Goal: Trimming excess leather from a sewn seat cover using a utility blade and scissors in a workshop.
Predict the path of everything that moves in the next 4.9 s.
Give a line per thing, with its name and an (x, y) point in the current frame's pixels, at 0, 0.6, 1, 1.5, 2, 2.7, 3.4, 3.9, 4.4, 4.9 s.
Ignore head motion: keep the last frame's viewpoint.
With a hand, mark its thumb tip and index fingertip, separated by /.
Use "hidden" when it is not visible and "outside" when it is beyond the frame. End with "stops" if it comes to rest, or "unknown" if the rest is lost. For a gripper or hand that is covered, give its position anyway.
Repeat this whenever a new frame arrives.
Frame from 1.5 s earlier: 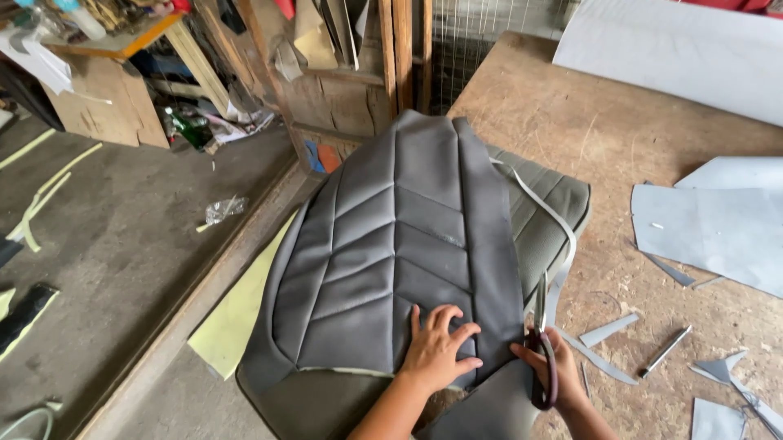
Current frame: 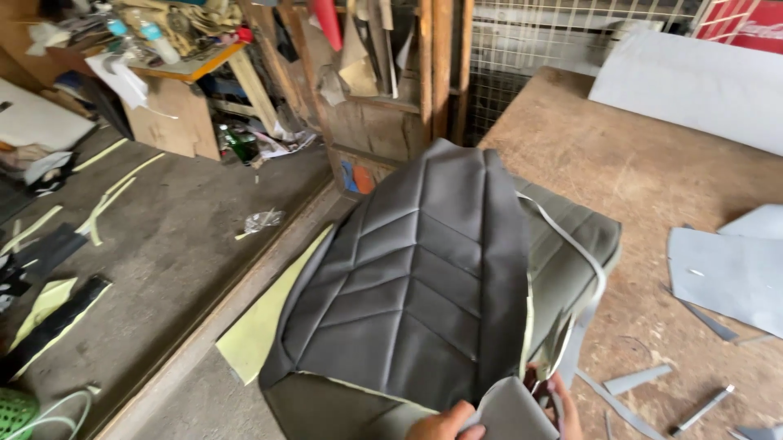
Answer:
gray quilted leather seat cover: (410, 287) outside outside outside outside outside outside outside outside outside
maroon-handled scissors: (547, 385) (177, 374) (49, 410) outside outside outside outside outside outside outside
left hand: (480, 430)/(464, 420) (14, 426)/outside outside outside outside outside outside outside outside outside
right hand: (529, 400)/(536, 366) (174, 407)/(164, 367) (50, 428)/(58, 394) outside outside outside outside outside outside outside

